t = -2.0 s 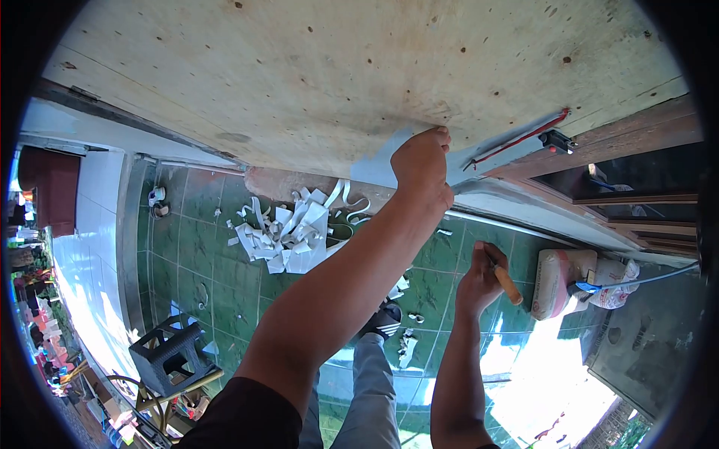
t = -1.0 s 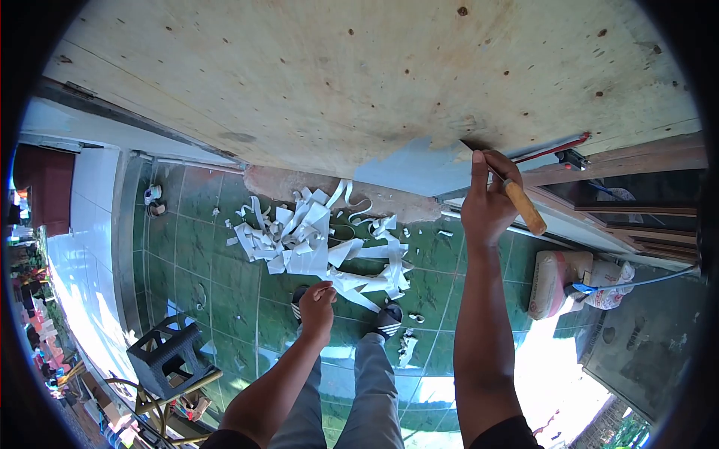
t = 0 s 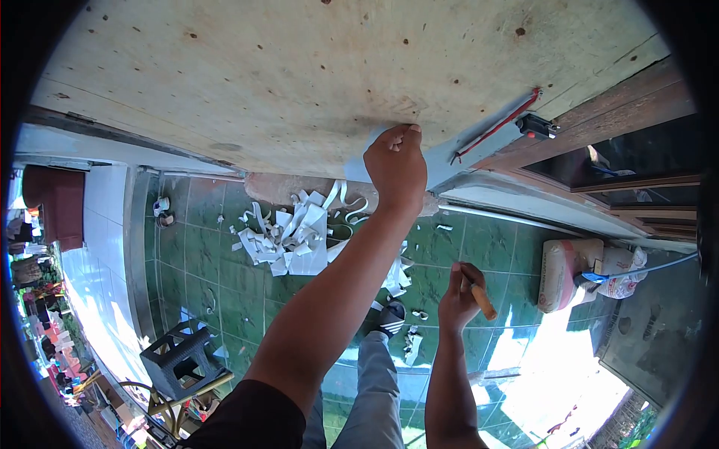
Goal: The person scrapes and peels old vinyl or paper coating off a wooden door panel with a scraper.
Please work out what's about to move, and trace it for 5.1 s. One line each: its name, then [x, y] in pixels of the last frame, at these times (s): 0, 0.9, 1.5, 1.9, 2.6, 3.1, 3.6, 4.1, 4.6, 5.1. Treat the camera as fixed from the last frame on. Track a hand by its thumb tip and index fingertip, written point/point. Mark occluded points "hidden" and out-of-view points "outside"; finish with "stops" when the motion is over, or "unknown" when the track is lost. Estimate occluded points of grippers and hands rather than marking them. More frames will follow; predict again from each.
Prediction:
wooden-handled scraper knife: [476, 291] [440, 319] [429, 325] [426, 334] [424, 162] [425, 161] [430, 164] [423, 166] [425, 162] [444, 267]
small curled vinyl scrap: hidden [412, 138] [413, 138] [404, 179] [297, 295] [244, 263] hidden hidden hidden hidden
left hand: [419, 127]/[416, 129] [412, 155]/[412, 158] [413, 138]/[414, 146] [402, 194]/[400, 200] [291, 294]/[294, 290] [242, 265]/[242, 258] [243, 274]/[237, 264] [262, 266]/[259, 257] [324, 206]/[321, 197] [381, 129]/[386, 135]
right hand: [456, 267]/[462, 268] [419, 302]/[425, 302] [408, 311]/[414, 310] [405, 320]/[410, 319] [393, 140]/[402, 139] [399, 139]/[407, 136] [400, 136]/[406, 135] [393, 139]/[401, 138] [394, 137]/[401, 137] [425, 239]/[428, 237]

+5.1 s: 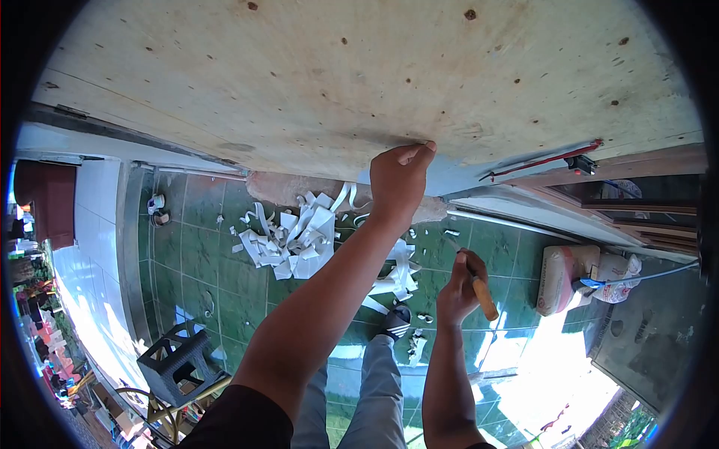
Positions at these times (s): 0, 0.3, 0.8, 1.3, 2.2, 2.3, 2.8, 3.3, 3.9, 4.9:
wooden-handled scraper knife: [479, 285] [461, 305] [451, 317] [442, 324] [467, 232] [465, 195] [470, 187] [467, 185] [450, 183] [461, 185]
small curled vinyl scrap: hidden hidden [425, 154] [423, 156] [292, 305] [283, 306] [249, 280] hidden hidden hidden
left hand: [431, 146]/[430, 151] [432, 149]/[436, 152] [428, 175]/[420, 170] [425, 162]/[422, 168] [295, 306]/[291, 306] [280, 306]/[276, 309] [240, 288]/[239, 281] [245, 284]/[231, 261] [357, 204]/[354, 191] [359, 218]/[359, 213]
right hand: [461, 258]/[463, 256] [445, 281]/[446, 282] [435, 298]/[437, 297] [427, 304]/[428, 304] [439, 200]/[445, 197] [437, 167]/[443, 165] [439, 159]/[444, 160] [438, 160]/[444, 158] [426, 163]/[431, 164] [432, 158]/[439, 161]

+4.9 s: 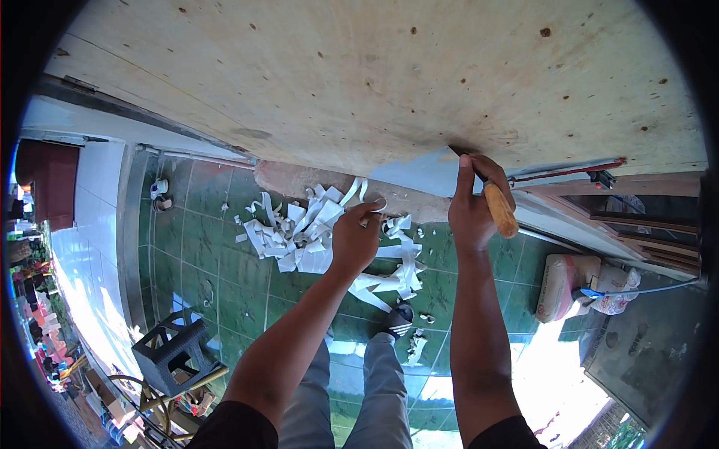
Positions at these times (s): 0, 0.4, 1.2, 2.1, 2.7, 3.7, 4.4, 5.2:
wooden-handled scraper knife: [490, 189] [492, 186] [491, 189] [461, 308] [490, 250] [489, 183] [459, 322] [433, 346]
left hand: [379, 215]/[378, 210] [373, 236]/[365, 227] [372, 223]/[365, 214] [443, 153]/[439, 157] [404, 205]/[388, 192] [397, 199]/[392, 190] [441, 151]/[440, 154] [445, 154]/[443, 156]
right hand: [463, 160]/[470, 163] [465, 157]/[471, 160] [462, 161]/[468, 165] [445, 287]/[446, 287] [468, 220]/[473, 219] [461, 157]/[466, 160] [444, 302]/[445, 303] [417, 331]/[420, 331]

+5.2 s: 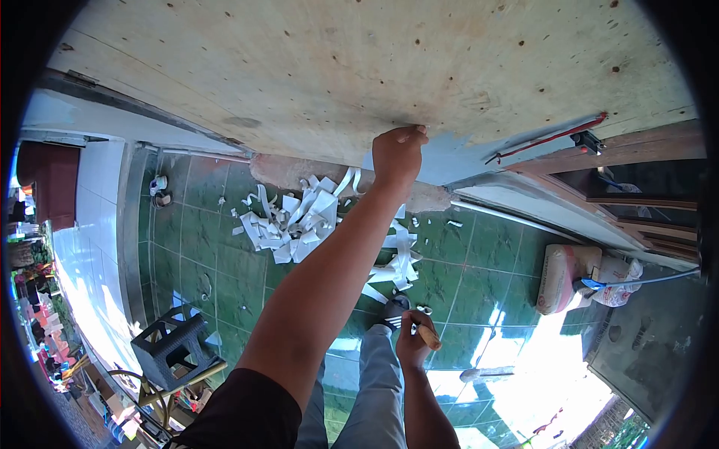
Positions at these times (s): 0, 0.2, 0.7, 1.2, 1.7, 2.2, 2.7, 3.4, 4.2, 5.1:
wooden-handled scraper knife: [424, 331] [419, 345] [375, 399] [389, 364] [446, 164] [492, 164] [521, 170] [637, 218] [642, 206] [644, 184]
red cord with nail: [550, 138] [550, 138] [550, 138] [550, 138] [550, 138] [550, 138] [550, 138] [550, 138] [545, 128] [586, 83]
narrow vinyl strip: hidden [417, 135] [406, 160] [334, 270] [272, 264] [245, 254] hidden hidden hidden hidden
left hand: [424, 129]/[424, 133] [420, 140]/[420, 143] [400, 184]/[401, 189] [335, 275]/[332, 281] [270, 268]/[269, 267] [243, 257]/[243, 251] [256, 247]/[255, 238] [299, 236]/[291, 220] [557, 139]/[556, 138] [594, 62]/[599, 65]
right hand: [407, 315]/[409, 315] [401, 331]/[404, 331] [367, 387]/[372, 384] [379, 350]/[384, 347] [427, 144]/[432, 140] [461, 144]/[465, 141] [496, 142]/[503, 140] [621, 181]/[626, 180] [638, 172]/[637, 174] [631, 148]/[627, 154]

